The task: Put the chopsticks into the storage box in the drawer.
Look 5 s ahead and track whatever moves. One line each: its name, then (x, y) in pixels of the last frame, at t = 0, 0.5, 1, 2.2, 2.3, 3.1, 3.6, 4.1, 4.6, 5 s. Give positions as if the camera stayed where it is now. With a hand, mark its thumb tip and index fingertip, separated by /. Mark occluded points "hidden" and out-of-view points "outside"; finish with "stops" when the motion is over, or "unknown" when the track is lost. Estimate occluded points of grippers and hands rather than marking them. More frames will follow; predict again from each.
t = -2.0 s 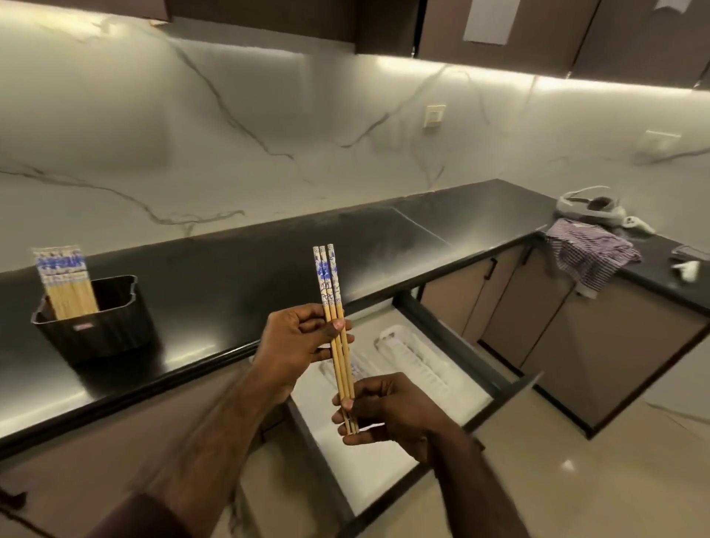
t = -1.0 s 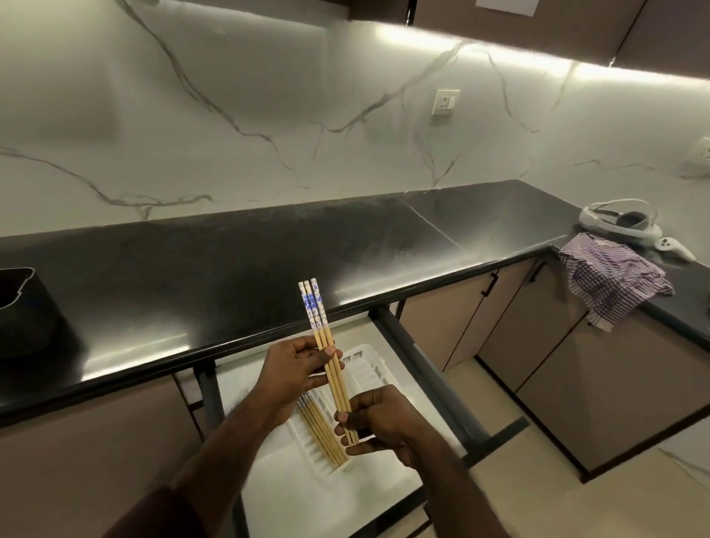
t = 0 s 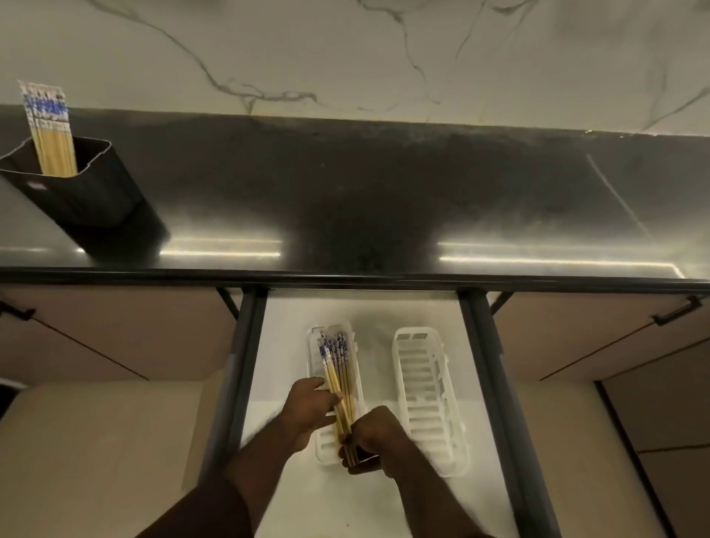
bunch of wooden chopsticks with blue patterned tops: (337, 402) (327, 393) (325, 389) (322, 399) (321, 400) hidden hidden hidden hidden hidden
left hand: (340, 398)/(336, 386) (325, 395)/(326, 383) (329, 399)/(330, 388) (327, 374)/(336, 383) (326, 373)/(334, 381) outside outside outside outside outside
right hand: (345, 438)/(349, 443) (333, 419)/(336, 418) (324, 426)/(334, 422) (343, 395)/(345, 387) (350, 377)/(348, 370) (47, 324)/(46, 311) outside outside/(5, 129) (8, 115)/(19, 105) (59, 146)/(67, 143)

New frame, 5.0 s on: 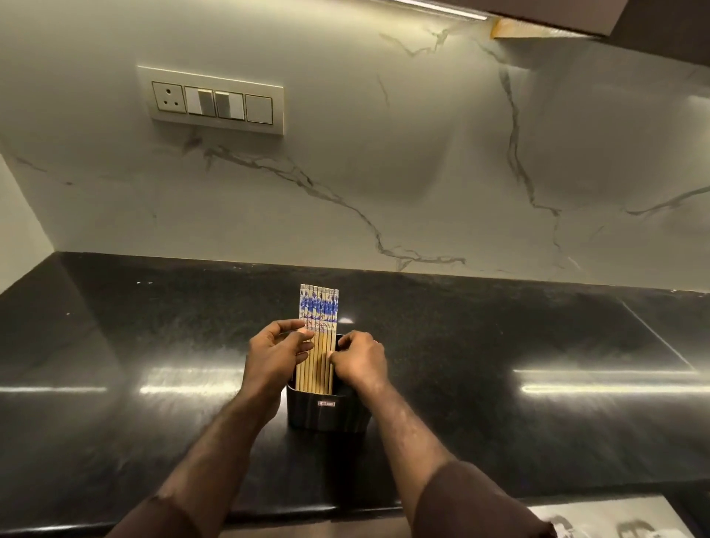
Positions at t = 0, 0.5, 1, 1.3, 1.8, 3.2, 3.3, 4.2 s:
bunch of wooden chopsticks with blue patterned tops: (331, 346) (328, 346) (340, 338) (334, 346) (329, 345) (589, 420) (681, 483) outside
left hand: (305, 331)/(305, 325) (308, 330)/(308, 323) (314, 327)/(316, 322) (317, 328)/(319, 323) (316, 331)/(318, 324) (597, 374)/(597, 360) (708, 441)/(681, 412) outside
right hand: (332, 349)/(334, 344) (324, 355)/(325, 348) (332, 343)/(335, 339) (328, 349)/(331, 344) (321, 352)/(325, 347) (613, 508)/(586, 489) outside outside

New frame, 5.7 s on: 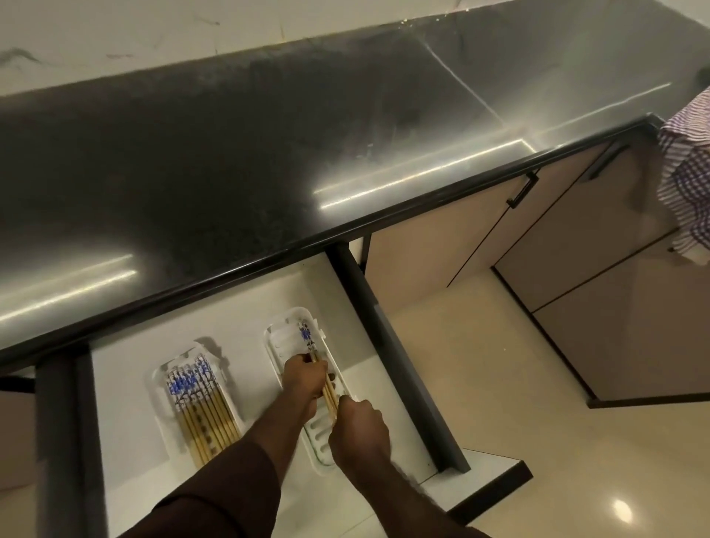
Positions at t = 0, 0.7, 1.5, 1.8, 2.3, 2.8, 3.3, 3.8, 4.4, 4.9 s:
left hand: (322, 366)/(324, 359) (321, 372)/(301, 359) (319, 368)/(308, 360) (319, 371)/(307, 361) (323, 376)/(308, 360) (305, 373)/(295, 356) (38, 506)/(21, 476) unknown
right hand: (331, 424)/(332, 408) (325, 435)/(324, 420) (324, 427)/(329, 424) (332, 435)/(333, 436) (333, 443)/(330, 436) (329, 408)/(327, 388) (111, 514)/(81, 468) unknown

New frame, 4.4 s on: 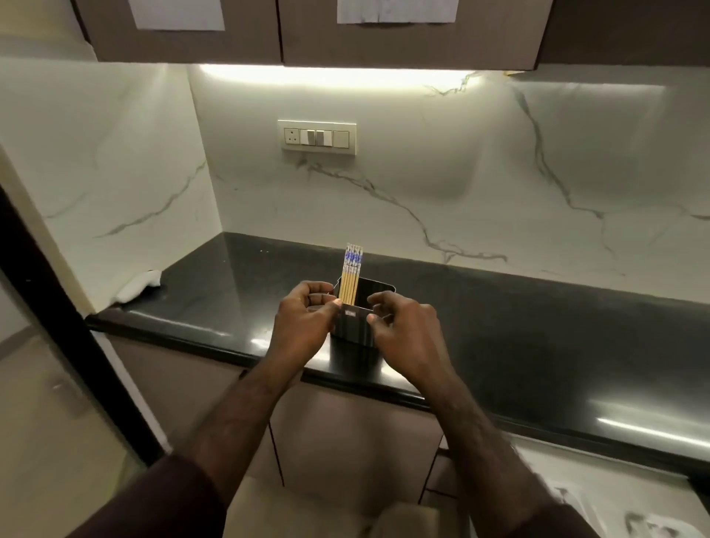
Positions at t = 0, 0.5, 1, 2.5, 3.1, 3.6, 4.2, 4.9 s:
bunch of wooden chopsticks with blue patterned tops: hidden (346, 271) (351, 279) (356, 268) (382, 227) (467, 291) outside outside
left hand: (337, 300)/(334, 287) (346, 262)/(346, 256) (350, 266)/(350, 259) (358, 258)/(354, 250) (383, 210)/(391, 210) (474, 268)/(484, 268) outside outside
right hand: (368, 314)/(367, 294) (360, 282)/(364, 273) (350, 292)/(355, 290) (356, 282)/(356, 278) (383, 269)/(383, 265) (462, 347)/(455, 340) outside outside

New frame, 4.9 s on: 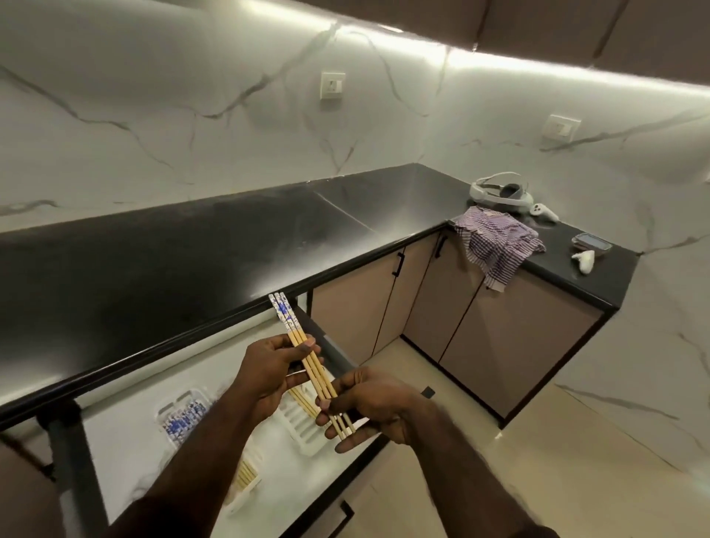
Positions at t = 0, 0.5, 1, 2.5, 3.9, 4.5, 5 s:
bunch of wooden chopsticks with blue patterned tops: (312, 365) (310, 368) (298, 395) (291, 399) (290, 400) (289, 399) (297, 408)
left hand: (308, 341)/(312, 340) (306, 350)/(308, 353) (293, 380)/(299, 381) (279, 374)/(296, 381) (280, 379)/(292, 389) (279, 379)/(292, 390) (272, 360)/(288, 373)
right hand: (324, 404)/(319, 400) (326, 391)/(324, 389) (313, 410)/(312, 410) (302, 414)/(302, 401) (299, 425)/(301, 399) (307, 411)/(305, 406) (306, 384)/(305, 369)

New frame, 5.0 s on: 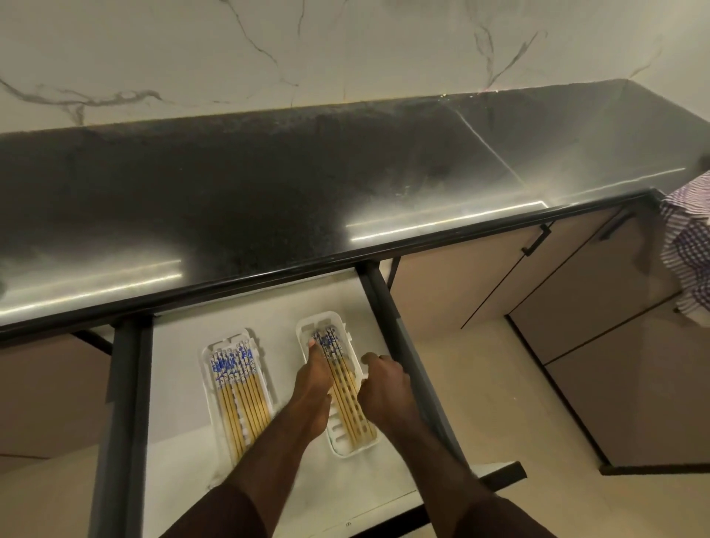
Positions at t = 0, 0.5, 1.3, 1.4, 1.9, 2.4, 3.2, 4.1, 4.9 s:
left hand: (316, 344)/(335, 358) (304, 343)/(321, 347) unknown
right hand: (351, 383)/(356, 362) (338, 356)/(333, 329) outside outside outside outside outside outside outside

